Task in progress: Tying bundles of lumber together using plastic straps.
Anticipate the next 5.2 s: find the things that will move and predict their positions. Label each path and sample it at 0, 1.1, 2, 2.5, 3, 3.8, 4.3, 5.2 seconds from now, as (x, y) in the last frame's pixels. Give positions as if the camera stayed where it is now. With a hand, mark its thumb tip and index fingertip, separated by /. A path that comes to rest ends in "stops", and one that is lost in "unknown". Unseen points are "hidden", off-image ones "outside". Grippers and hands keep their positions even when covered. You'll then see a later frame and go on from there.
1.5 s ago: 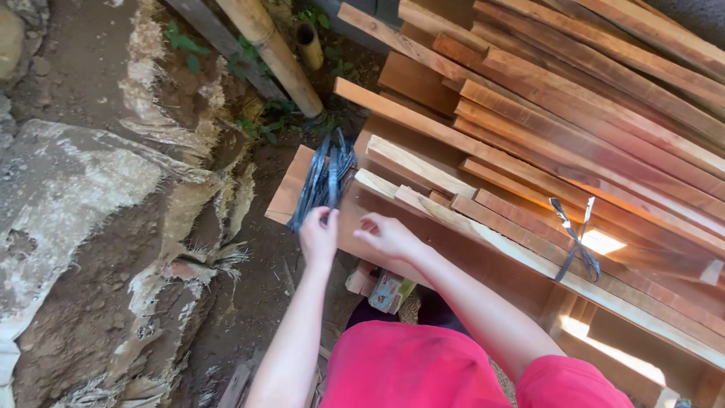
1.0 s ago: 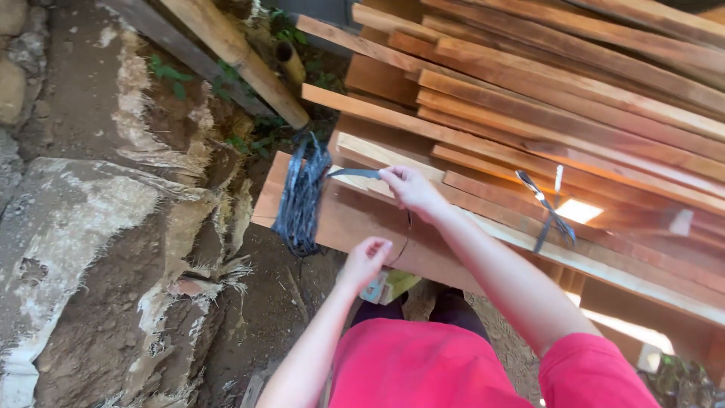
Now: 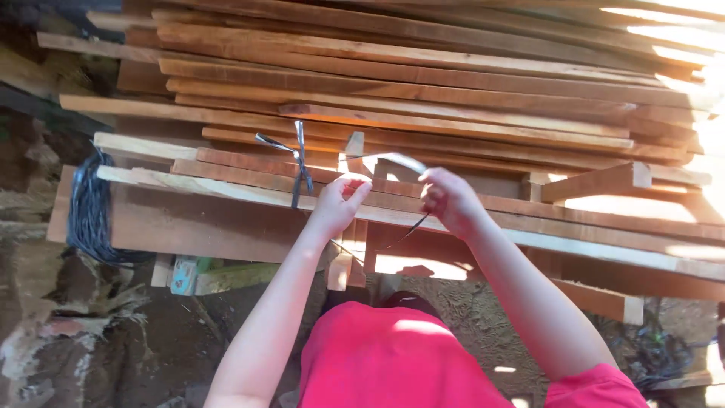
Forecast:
black plastic strap: (421, 218) (534, 245) (533, 230) (523, 260) (502, 275) (491, 286) (481, 257) (504, 230)
left hand: (372, 185)/(369, 185) (481, 222)/(472, 173) (460, 231)/(478, 178) (459, 234)/(478, 181) (486, 233)/(483, 181) (492, 217)/(485, 179) (483, 188)/(461, 191) (510, 169)/(513, 179)
right hand: (431, 169)/(429, 179) (548, 216)/(523, 229) (545, 198)/(522, 219) (519, 253)/(510, 256) (505, 264)/(492, 264) (493, 277)/(487, 283) (488, 238)/(478, 238) (494, 240)/(488, 245)

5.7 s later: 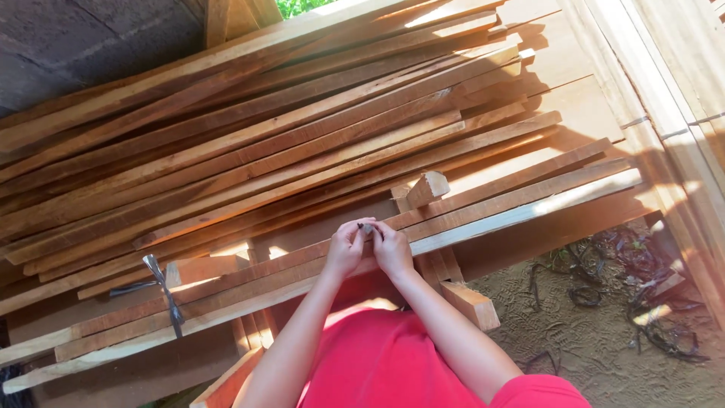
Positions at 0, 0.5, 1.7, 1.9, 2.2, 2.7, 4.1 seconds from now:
black plastic strap: (369, 232) (376, 232) (363, 226) (360, 227) (382, 248) (368, 214) (369, 216)
left hand: (367, 228)/(375, 228) (365, 233)/(376, 216) (365, 215)/(371, 222) (364, 219)/(369, 227) (361, 221)/(366, 228) (352, 212)/(361, 217) (367, 214)/(369, 215)
right hand: (374, 232)/(372, 230) (374, 227)/(375, 236) (387, 269)/(388, 279) (380, 253)/(380, 268) (388, 223)/(369, 236) (373, 221)/(362, 214) (372, 207)/(369, 213)

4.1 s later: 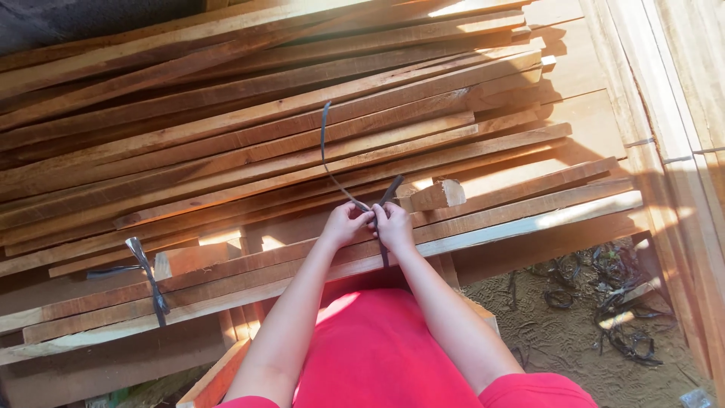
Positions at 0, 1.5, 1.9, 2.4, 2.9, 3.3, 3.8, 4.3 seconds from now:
black plastic strap: (372, 215) (370, 215) (370, 219) (369, 216) (370, 211) (366, 232) (373, 233) (365, 220)
left hand: (370, 213)/(371, 213) (371, 213)/(372, 209) (370, 213)/(371, 211) (366, 209)/(368, 210) (369, 198)/(373, 206) (359, 196)/(365, 200) (380, 196)/(386, 206) (356, 179)/(363, 184)
right hand: (376, 206)/(372, 212) (376, 217)/(372, 216) (375, 221)/(375, 228) (372, 222)/(370, 205) (373, 215)/(369, 227) (370, 250)/(371, 250) (372, 245)/(373, 245) (373, 239)/(372, 239)

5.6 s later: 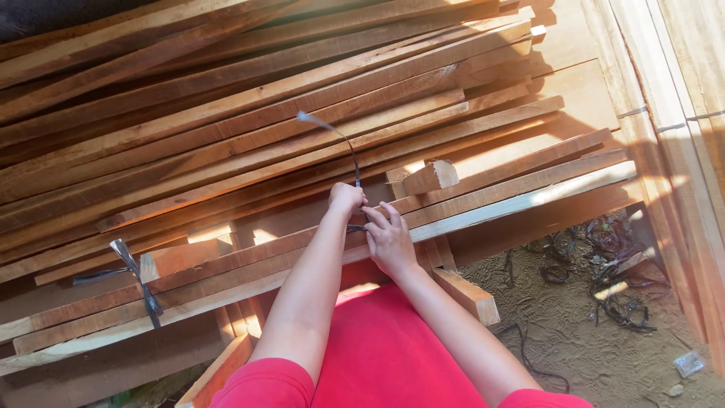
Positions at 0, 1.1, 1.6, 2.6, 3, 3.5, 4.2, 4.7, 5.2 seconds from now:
black plastic strap: (361, 206) (364, 208) (367, 208) (367, 209) (368, 208) (376, 203) (366, 192) stops
left hand: (360, 195)/(365, 200) (368, 203)/(367, 204) (370, 209)/(367, 208) (370, 208)/(366, 207) (363, 196)/(365, 201) (368, 193)/(366, 194) (356, 183)/(360, 189) (349, 169)/(353, 179) (355, 165)/(359, 168)
right hand: (367, 232)/(364, 229) (373, 238)/(371, 233) (375, 239)/(374, 237) (375, 242)/(371, 237) (373, 194)/(368, 206) (382, 205)/(374, 226) (370, 189)/(372, 189) (371, 200)/(364, 194) (363, 206)/(361, 205)

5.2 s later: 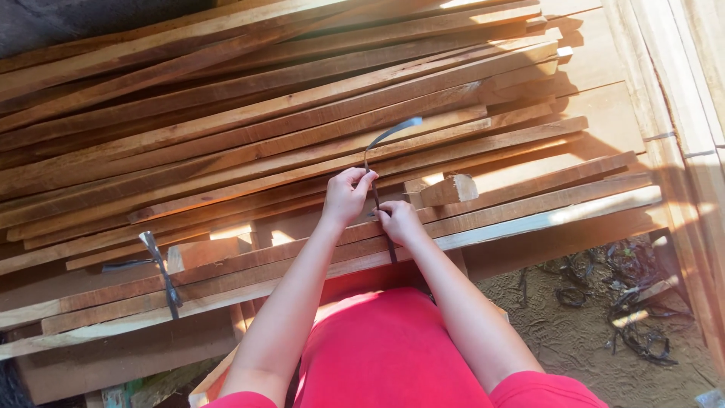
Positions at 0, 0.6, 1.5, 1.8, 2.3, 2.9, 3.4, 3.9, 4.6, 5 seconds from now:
black plastic strap: (377, 204) (375, 210) (381, 215) (380, 212) (382, 216) (383, 216) (383, 216) (384, 213) (379, 212) (383, 221)
left hand: (371, 175)/(375, 177) (356, 220)/(359, 218) (375, 213)/(377, 211) (375, 214)/(376, 213) (374, 214)/(375, 214) (376, 213)/(375, 210) (379, 218)/(372, 213) (382, 203)/(381, 207) (374, 195)/(380, 202) (377, 195)/(382, 203)
right hand: (378, 214)/(375, 214) (376, 214)/(373, 214) (381, 204)/(381, 205) (379, 216)/(374, 210) (383, 214)/(381, 215) (375, 224)/(383, 226) (377, 220)/(385, 225) (378, 215)/(385, 222) (383, 225)/(388, 226) (389, 240)/(395, 246)

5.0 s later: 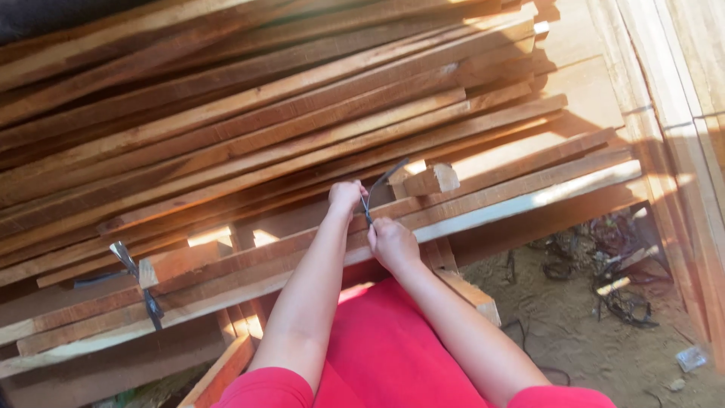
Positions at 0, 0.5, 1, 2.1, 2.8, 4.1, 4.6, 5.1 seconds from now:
black plastic strap: (367, 211) (374, 212) (369, 215) (369, 211) (372, 183) (371, 182) (387, 193) (396, 243)
bundle of long wooden slats: (321, 246) (321, 246) (321, 246) (321, 246) (323, 231) (299, 226) (311, 232) (310, 266)
left hand: (361, 185)/(367, 192) (367, 184)/(373, 193) (367, 192)/(365, 188) (360, 179)/(365, 181) (289, 222)/(282, 216) (292, 220)/(285, 213) (295, 230)/(288, 225) (321, 280)/(306, 244)
right hand: (374, 230)/(381, 236) (378, 209)/(374, 215) (375, 223)/(370, 226) (381, 222)/(377, 233) (330, 233)/(331, 201) (310, 236)/(336, 222) (328, 246)/(340, 212) (343, 277)/(341, 238)

